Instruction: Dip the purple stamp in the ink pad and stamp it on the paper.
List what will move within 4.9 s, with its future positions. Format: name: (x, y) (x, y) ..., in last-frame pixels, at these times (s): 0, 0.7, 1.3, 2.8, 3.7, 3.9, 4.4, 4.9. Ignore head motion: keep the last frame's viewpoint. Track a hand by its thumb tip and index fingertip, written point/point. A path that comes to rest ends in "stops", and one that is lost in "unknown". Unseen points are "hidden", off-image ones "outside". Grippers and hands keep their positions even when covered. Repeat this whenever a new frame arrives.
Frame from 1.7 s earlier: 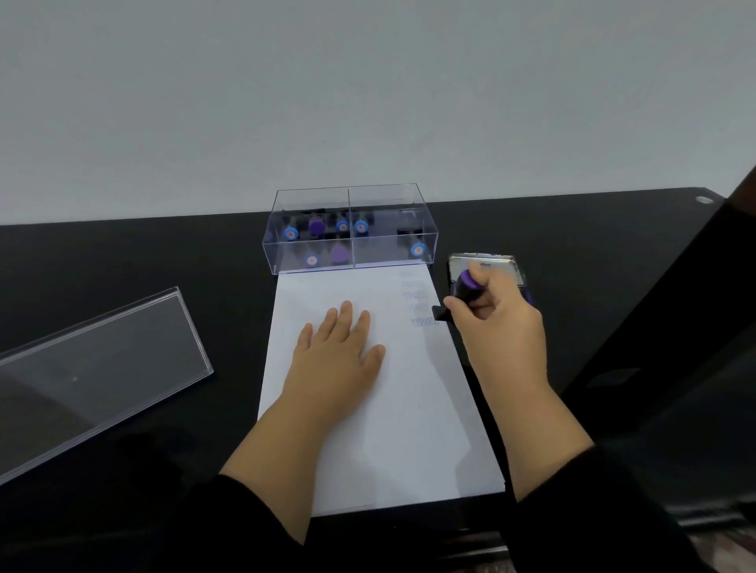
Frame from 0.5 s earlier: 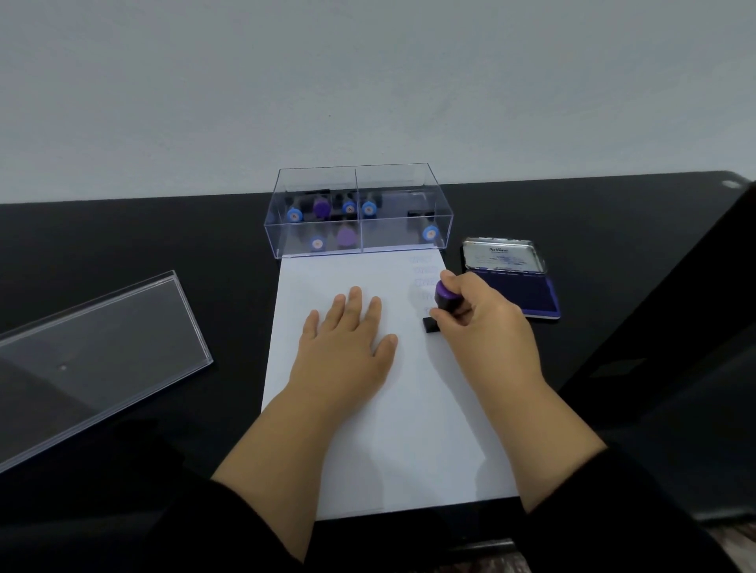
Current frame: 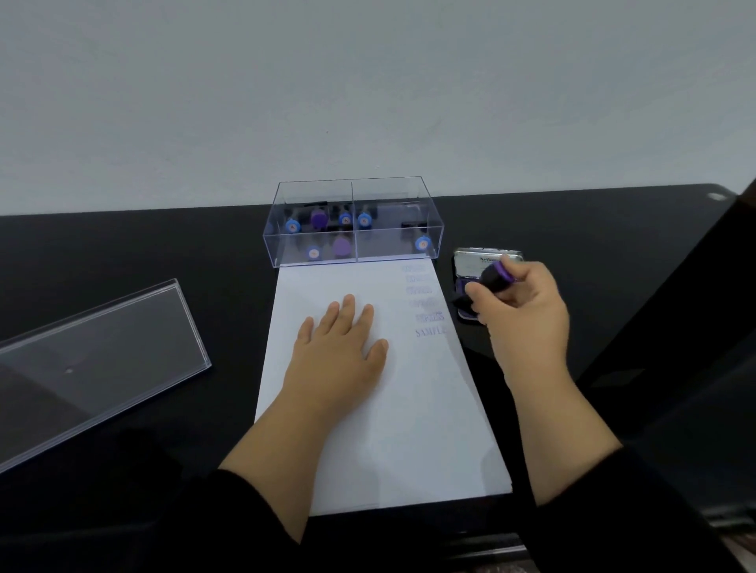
purple-topped black stamp: (491, 281) (512, 282) (515, 281) (520, 260) (500, 271) (502, 271) (494, 280) (461, 312)
right hand: (468, 280)/(489, 259) (493, 274)/(519, 258) (497, 272)/(523, 256) (510, 261)/(524, 232) (495, 276)/(502, 252) (494, 276)/(502, 253) (480, 285)/(488, 264) (450, 316)/(456, 280)

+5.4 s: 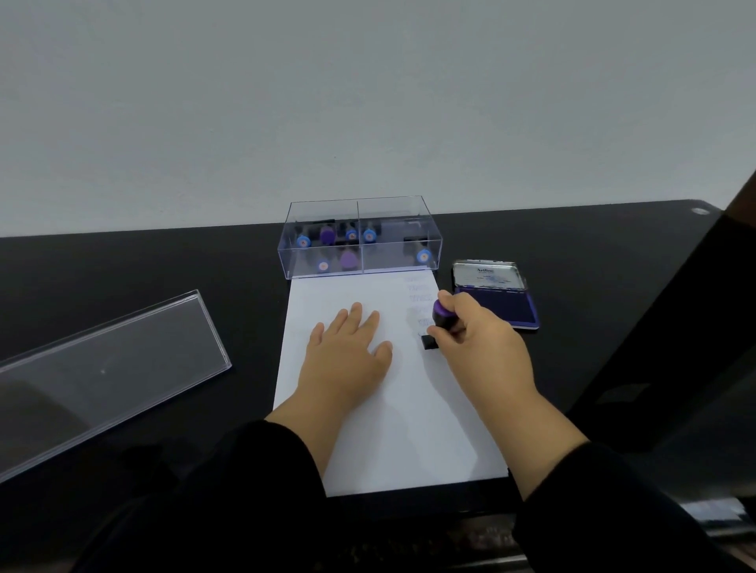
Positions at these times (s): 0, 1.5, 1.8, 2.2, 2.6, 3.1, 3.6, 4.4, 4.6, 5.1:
purple-topped black stamp: (443, 318) (440, 326) (456, 311) (506, 291) (500, 299) (501, 299) (505, 278) (515, 318) (520, 330) (520, 336)
open ink pad: (495, 294) (495, 294) (495, 294) (495, 294) (495, 294) (495, 294) (495, 294) (511, 329) (515, 356) (515, 356)
left hand: (383, 336)/(374, 302) (383, 336)/(374, 302) (382, 335)/(373, 301) (382, 335)/(373, 302) (381, 336)/(373, 303) (383, 336)/(374, 303) (382, 335)/(373, 302) (384, 341)/(374, 310) (383, 363)/(370, 326) (382, 377)/(368, 335)
right hand: (434, 323)/(436, 294) (432, 325)/(432, 303) (440, 315)/(449, 290) (485, 289)/(503, 272) (480, 299)/(498, 279) (480, 301)/(496, 283) (495, 282)/(501, 263) (514, 322)/(513, 304) (516, 333)/(518, 315) (514, 342)/(515, 323)

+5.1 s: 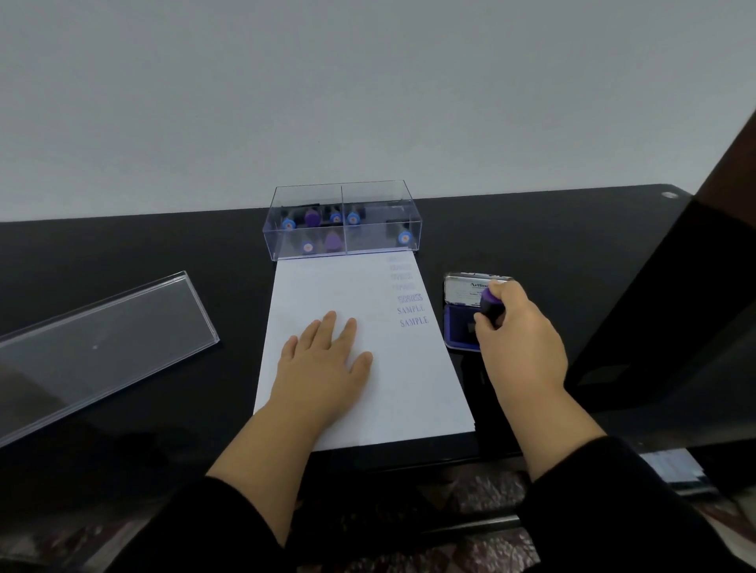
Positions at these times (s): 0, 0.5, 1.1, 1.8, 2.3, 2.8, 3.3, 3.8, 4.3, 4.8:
purple-topped black stamp: (490, 307) (479, 293) (425, 304) (420, 310) (433, 298) (492, 286) (490, 287) (490, 287) (490, 287) (507, 287)
left hand: (363, 348)/(351, 310) (355, 342)/(348, 303) (355, 333)/(346, 299) stops
right hand: (484, 312)/(486, 295) (466, 296)/(472, 279) (414, 307)/(419, 280) (413, 312)/(414, 289) (420, 302)/(428, 275) (473, 280)/(499, 262) (472, 282)/(497, 264) (470, 283)/(494, 264) (469, 284)/(494, 264) (490, 291)/(507, 265)

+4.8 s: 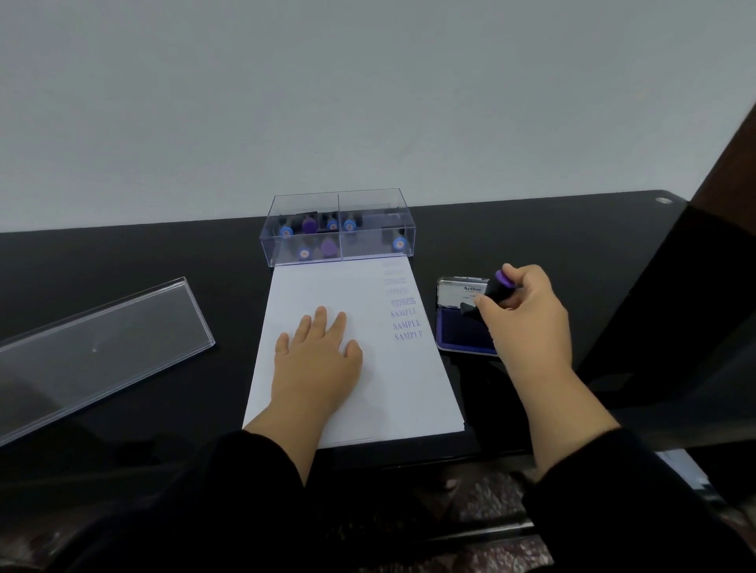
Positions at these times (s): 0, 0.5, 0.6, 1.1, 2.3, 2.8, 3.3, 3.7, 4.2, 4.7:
purple-topped black stamp: (499, 289) (489, 307) (488, 308) (487, 309) (421, 320) (416, 325) (417, 326) (467, 292) (485, 294) (482, 294)
right hand: (482, 294)/(498, 269) (484, 313)/(484, 290) (484, 314)/(484, 292) (484, 317)/(484, 291) (414, 328)/(414, 299) (412, 332)/(411, 305) (411, 331)/(409, 305) (446, 301)/(464, 276) (463, 299)/(488, 274) (459, 300)/(481, 274)

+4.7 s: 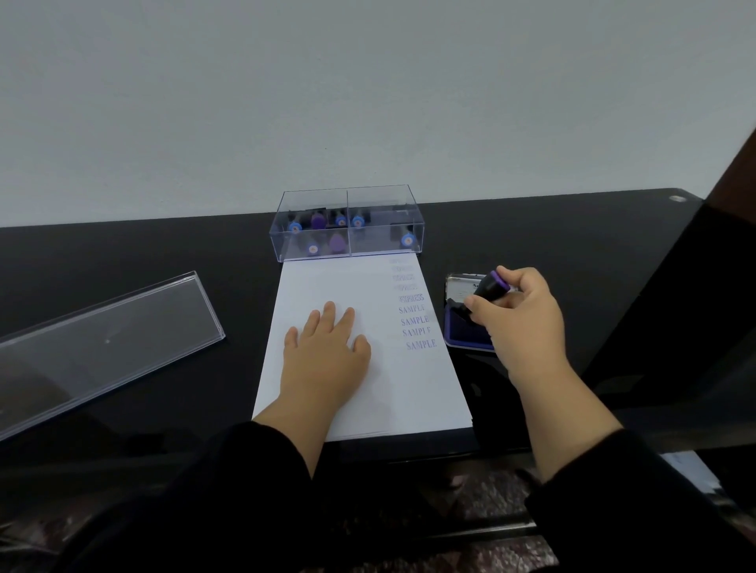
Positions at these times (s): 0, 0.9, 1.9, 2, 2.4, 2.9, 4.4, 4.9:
purple-topped black stamp: (489, 289) (487, 290) (488, 302) (489, 302) (492, 302) (488, 303) (430, 336) (431, 337)
right hand: (466, 296)/(488, 270) (464, 296)/(487, 270) (482, 310)/(484, 284) (484, 312)/(486, 286) (484, 310)/(487, 286) (484, 310)/(486, 288) (424, 342)/(423, 317) (424, 344)/(425, 320)

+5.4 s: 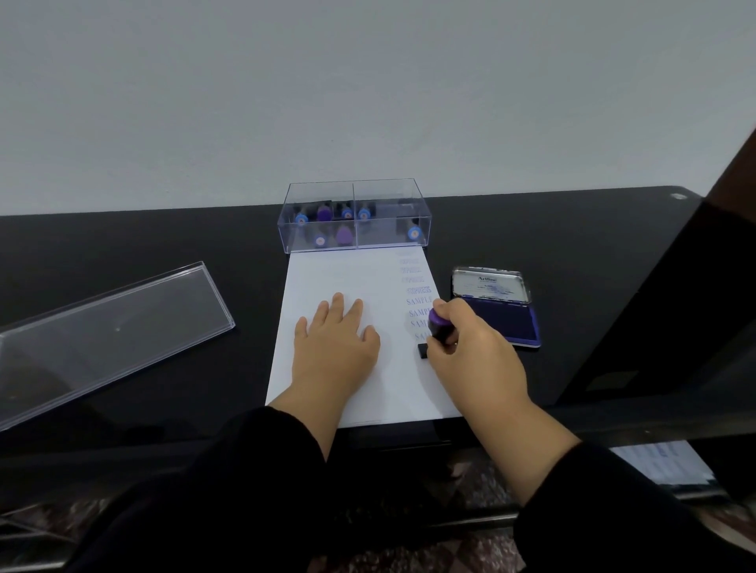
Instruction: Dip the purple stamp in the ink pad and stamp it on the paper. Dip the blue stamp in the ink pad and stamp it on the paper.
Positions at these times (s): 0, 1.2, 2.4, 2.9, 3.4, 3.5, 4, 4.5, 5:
purple-topped black stamp: (439, 327) (440, 325) (494, 285) (481, 236) (437, 169) (426, 170) (388, 204) (383, 215) (386, 231)
left hand: (364, 322)/(356, 292) (364, 321)/(356, 290) (363, 324)/(355, 292) (374, 296)/(354, 269) (358, 212)/(343, 190) (352, 207)/(340, 186) (341, 204)/(334, 188) stops
right hand: (433, 332)/(431, 307) (432, 326)/(429, 301) (470, 285)/(498, 263) (458, 235)/(489, 209) (429, 173)/(423, 155) (418, 170)/(411, 158) (381, 211)/(373, 198) (376, 229)/(374, 217) (380, 233)/(375, 225)

